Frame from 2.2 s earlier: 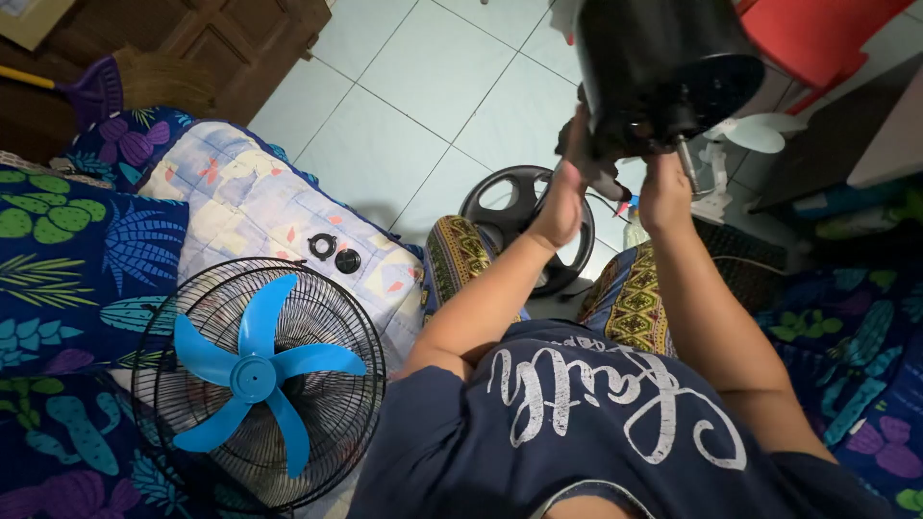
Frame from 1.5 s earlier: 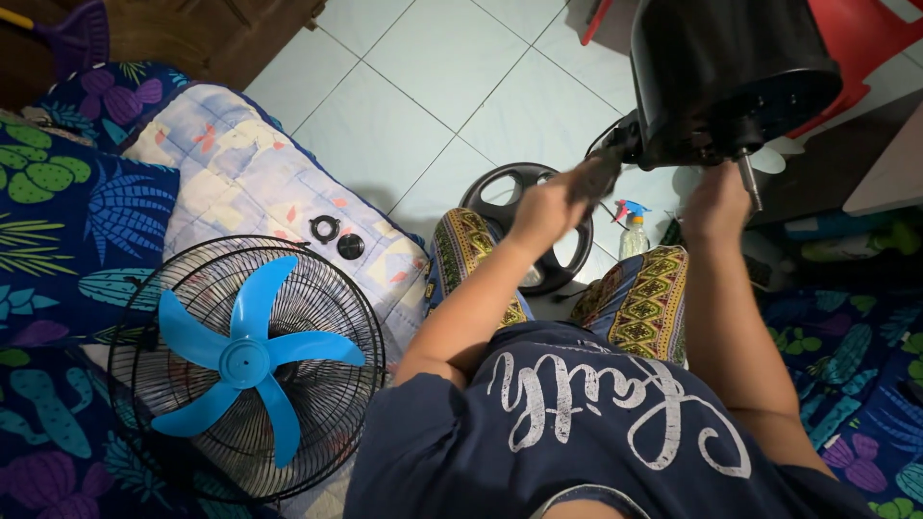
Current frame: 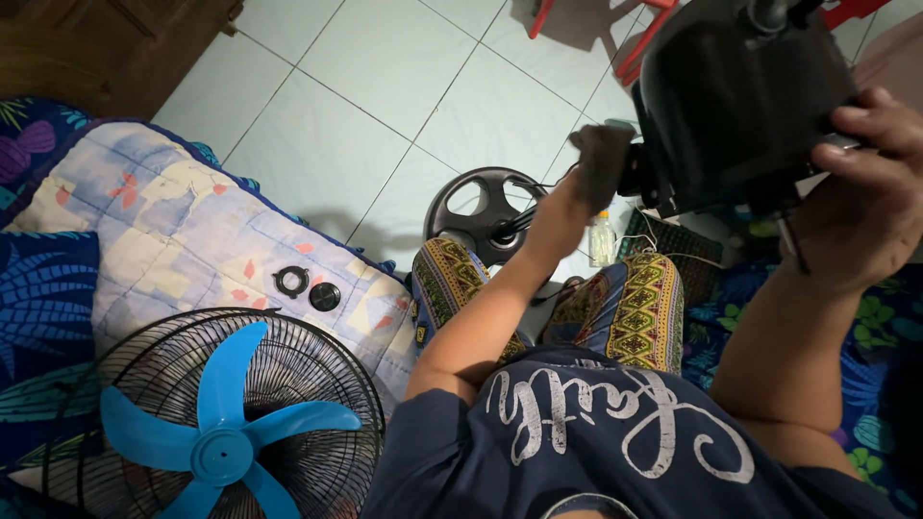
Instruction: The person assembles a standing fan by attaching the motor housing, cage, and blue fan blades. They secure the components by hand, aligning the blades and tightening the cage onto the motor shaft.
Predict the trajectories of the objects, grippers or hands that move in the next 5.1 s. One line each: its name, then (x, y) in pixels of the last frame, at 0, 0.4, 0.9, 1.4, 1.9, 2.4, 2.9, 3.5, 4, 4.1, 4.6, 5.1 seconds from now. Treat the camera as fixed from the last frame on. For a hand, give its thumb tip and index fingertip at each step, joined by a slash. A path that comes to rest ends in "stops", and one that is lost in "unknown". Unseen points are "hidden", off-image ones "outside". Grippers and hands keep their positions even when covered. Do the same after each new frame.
black fan stand with motor housing: (728, 123) (742, 122) (756, 115) (764, 110) (758, 117) (749, 115) (808, 106) (809, 97) (660, 100) (660, 100) (647, 105) (639, 95)
grey cleaning cloth: (600, 161) (624, 160) (601, 172) (632, 184) (611, 182) (615, 159) (622, 153) (581, 167) (563, 205) (573, 215) (602, 170) (607, 184)
left hand: (585, 192)/(588, 164) (623, 211)/(629, 177) (598, 202)/(603, 172) (627, 215)/(626, 164) (599, 214)/(612, 185) (602, 191)/(610, 154) (610, 191)/(614, 151) (580, 208)/(587, 177) (589, 227)/(580, 214) (595, 225)/(599, 204) (579, 198)/(589, 151) (570, 198)/(573, 147)
right hand: (908, 210)/(814, 162) (909, 215)/(816, 174) (920, 236)/(816, 185) (884, 235)/(813, 179) (905, 230)/(815, 170) (917, 218)/(803, 166) outside/(853, 156) outside (596, 239)/(576, 217) (581, 231)/(580, 214) (605, 180)/(593, 163) (640, 175)/(642, 161)

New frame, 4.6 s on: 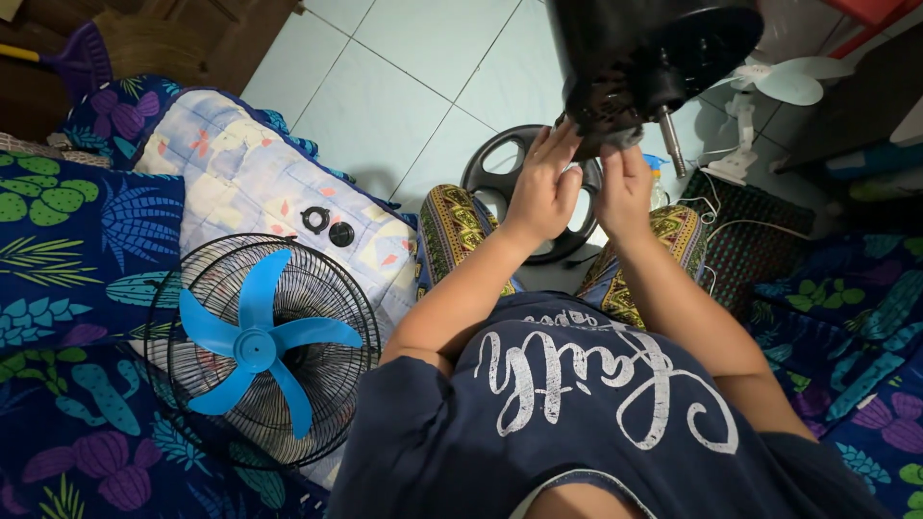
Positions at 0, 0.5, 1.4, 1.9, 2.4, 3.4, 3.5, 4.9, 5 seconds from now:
grey cleaning cloth: (603, 138) (611, 149) (598, 139) (615, 155) (577, 144) (540, 177) (541, 177) (443, 252) (443, 252)
left hand: (574, 166)/(585, 120) (566, 167)/(570, 116) (559, 150)/(568, 97) (538, 162)/(549, 116) (535, 172)/(547, 132) (537, 164)/(525, 134) (534, 165)/(519, 131) (540, 177)/(525, 131) (579, 158)/(553, 101)
right hand: (609, 148)/(600, 132) (647, 144)/(651, 129) (612, 140)/(626, 104) (616, 160)/(617, 133) (566, 148)/(575, 134) (574, 179)/(576, 172) (575, 179)/(579, 176) (568, 181)/(593, 157) (564, 166)/(602, 138)

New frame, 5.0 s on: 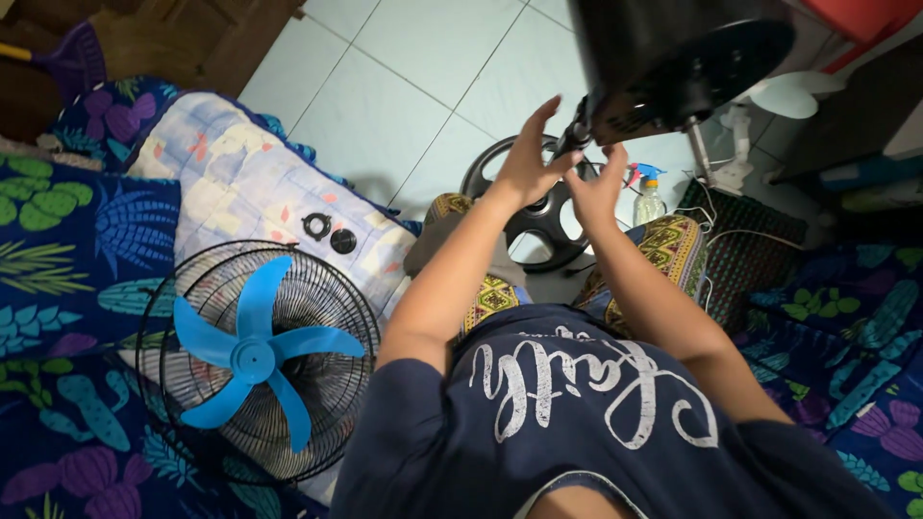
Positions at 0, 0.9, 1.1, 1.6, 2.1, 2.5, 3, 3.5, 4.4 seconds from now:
black fan stand with motor housing: (671, 69) (671, 71) (667, 80) (677, 80) (674, 83) (667, 89) (665, 94) (666, 94) (674, 56)
left hand: (582, 158)/(559, 99) (615, 145)/(615, 127) (610, 160)/(611, 134) (613, 138)/(615, 130) (605, 134)/(583, 82) (612, 148)/(608, 115) (610, 152)/(607, 118) (600, 146)/(589, 105) (554, 126)/(532, 76)
right hand: (564, 165)/(603, 139) (565, 158)/(576, 132) (573, 184)/(591, 172) (563, 154)/(571, 138) (559, 155)/(570, 128) (567, 158)/(569, 144) (568, 154)/(571, 137) (567, 158)/(568, 136) (684, 106)/(681, 95)

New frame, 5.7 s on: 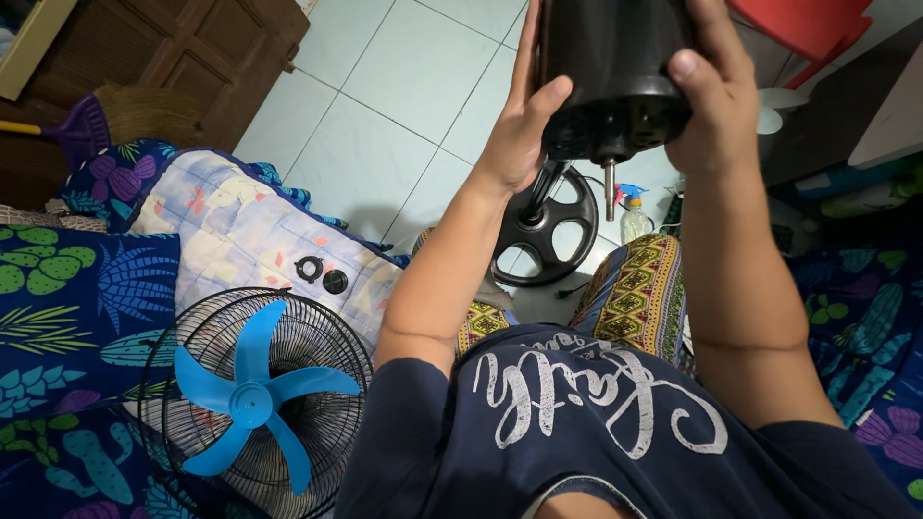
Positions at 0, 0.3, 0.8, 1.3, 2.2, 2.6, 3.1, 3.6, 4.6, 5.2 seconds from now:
black fan stand with motor housing: (613, 84) (608, 84) (516, 147) stops
blue five-blade fan propeller: (251, 405) (251, 405) (251, 405) (251, 405) (251, 405) (247, 428) (244, 384) (289, 274) (270, 181) (256, 304)
black wire front fan grille: (257, 407) (257, 407) (257, 407) (257, 407) (246, 425) (243, 431) (241, 389) (301, 272) (289, 182) (267, 299)
black wire rear fan grille with open hub: (270, 408) (270, 408) (270, 408) (270, 408) (270, 408) (267, 433) (238, 466) (255, 398) outside outside
left hand: (567, 88)/outside (559, 93)/(531, 10) (480, 186)/(434, 123) (352, 328)/(295, 325) (291, 508)/outside outside (248, 506)/(226, 513) (279, 489)/(274, 507) outside outside
right hand: (684, 74)/outside (674, 71)/outside (676, 160)/(659, 170) (378, 284)/(371, 274) (335, 334)/(326, 321) (338, 340)/(325, 328) (332, 287)/(344, 291) (401, 167)/(404, 190) (416, 102)/(405, 130) (357, 214)/(357, 234)

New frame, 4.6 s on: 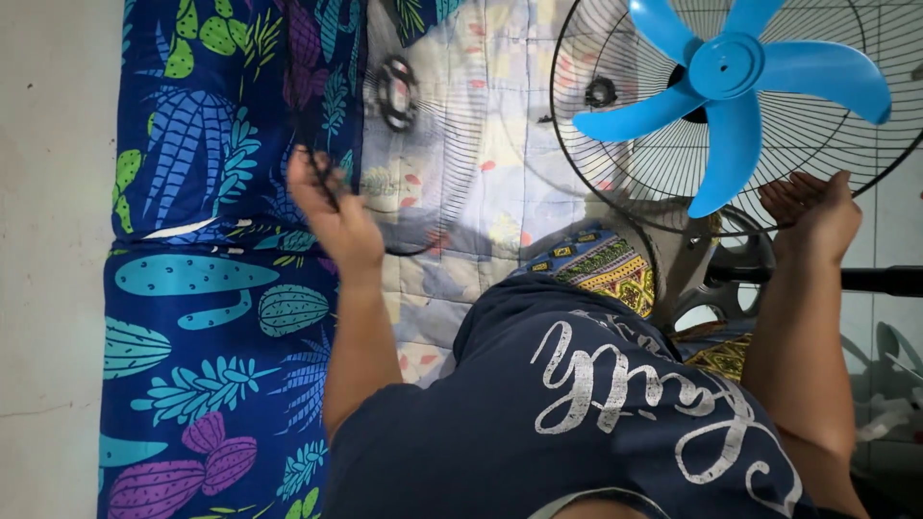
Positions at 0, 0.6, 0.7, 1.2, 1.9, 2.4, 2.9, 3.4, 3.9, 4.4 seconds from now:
blue five-blade fan propeller: (724, 68) (565, 98) (544, 105) (519, 129) (603, 68) stops
black wire front fan grille: (736, 87) (577, 107) (552, 112) (521, 136) (563, 82) stops
black wire rear fan grille with open hub: (395, 94) (422, 12) outside outside outside (837, 339) (843, 363) (885, 337) (887, 327) (879, 329)
left hand: (338, 181)/(308, 151) (298, 183)/(230, 130) (333, 185)/(273, 132) (394, 157)/(360, 93) (594, 146)/(586, 67) (676, 244)/(715, 218) (762, 152)/(789, 150) (784, 153)/(798, 146) (757, 169)/(770, 171) (738, 214)/(749, 223)
right hand: (850, 178)/(799, 177) (688, 160)/(656, 167) (662, 159)/(636, 166) (625, 178)/(604, 185) outside outside outside outside outside outside

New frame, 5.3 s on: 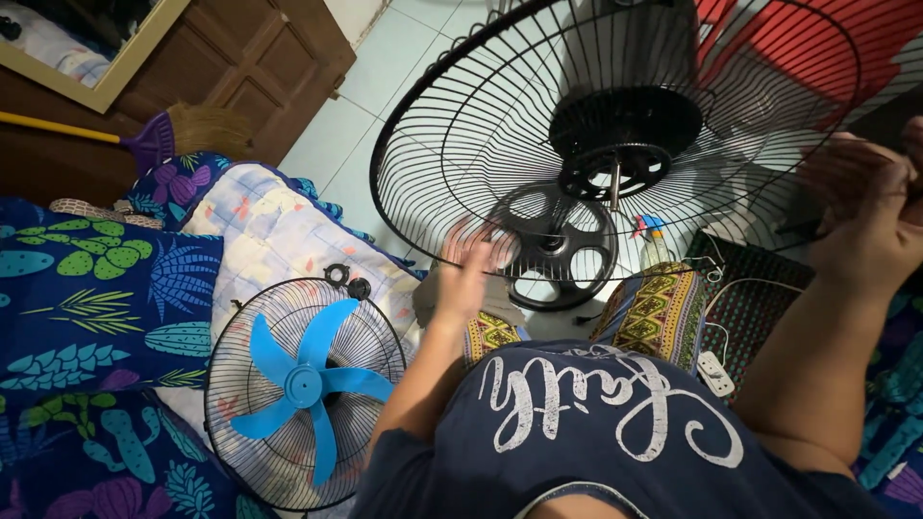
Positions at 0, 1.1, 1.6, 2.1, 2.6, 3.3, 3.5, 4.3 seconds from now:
black wire rear fan grille with open hub: (613, 170) (614, 152) (618, 150) (640, 144) (624, 107) stops
black plastic lock ring: (336, 274) (336, 274) (336, 274) (336, 274) (336, 274) (352, 282) (355, 284) (383, 245)
left hand: (480, 244)/(472, 217) (434, 206)/(428, 176) (434, 195)/(429, 167) (452, 210)/(414, 177) (443, 264)/(429, 245) (385, 263)/(381, 262) (392, 268)/(392, 266) (402, 240)/(388, 240)
right hand: (897, 180)/(857, 161) (915, 172)/(862, 159) (911, 178)/(868, 159) (883, 192)/(862, 180) (498, 283)/(504, 285) (463, 306)/(455, 301) (465, 306)/(456, 302) (479, 288)/(472, 277)

